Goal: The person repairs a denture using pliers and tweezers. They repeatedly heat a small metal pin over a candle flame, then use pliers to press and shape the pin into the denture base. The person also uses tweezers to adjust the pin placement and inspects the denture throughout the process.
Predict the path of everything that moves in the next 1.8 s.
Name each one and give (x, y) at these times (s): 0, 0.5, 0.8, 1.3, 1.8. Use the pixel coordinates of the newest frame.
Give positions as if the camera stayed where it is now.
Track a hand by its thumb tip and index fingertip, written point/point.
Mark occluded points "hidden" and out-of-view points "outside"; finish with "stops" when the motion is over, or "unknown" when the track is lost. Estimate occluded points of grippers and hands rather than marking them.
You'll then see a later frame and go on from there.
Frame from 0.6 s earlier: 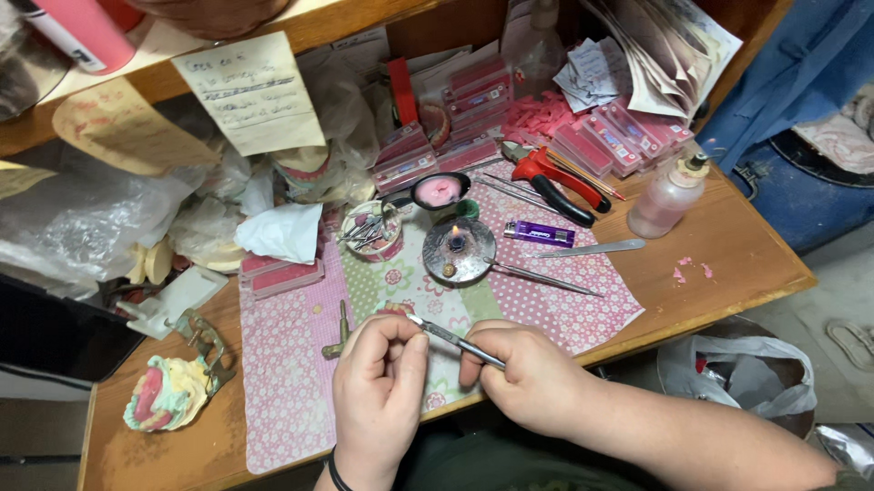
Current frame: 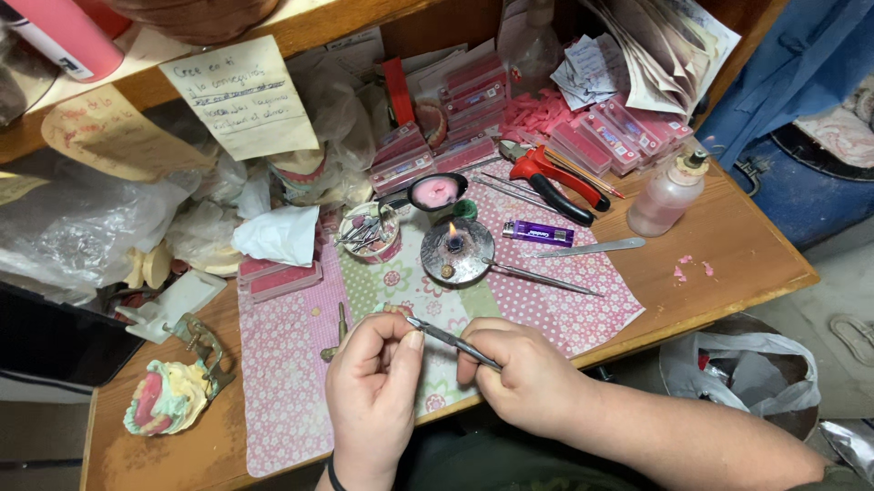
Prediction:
small steel pliers: (455, 342) (456, 349) (460, 356) (474, 320) (498, 314)
small denture tooth with metal pin: (411, 321) (413, 334) (416, 344) (410, 330) (409, 333)
left hand: (414, 335)/(414, 342) (417, 346)/(416, 355) (421, 354)/(420, 361) (404, 340)/(402, 339) (403, 344)/(402, 345)
right hand: (487, 368)/(466, 381) (486, 362)/(464, 382) (488, 359)/(467, 385) (512, 345)/(492, 335) (518, 325)/(533, 319)

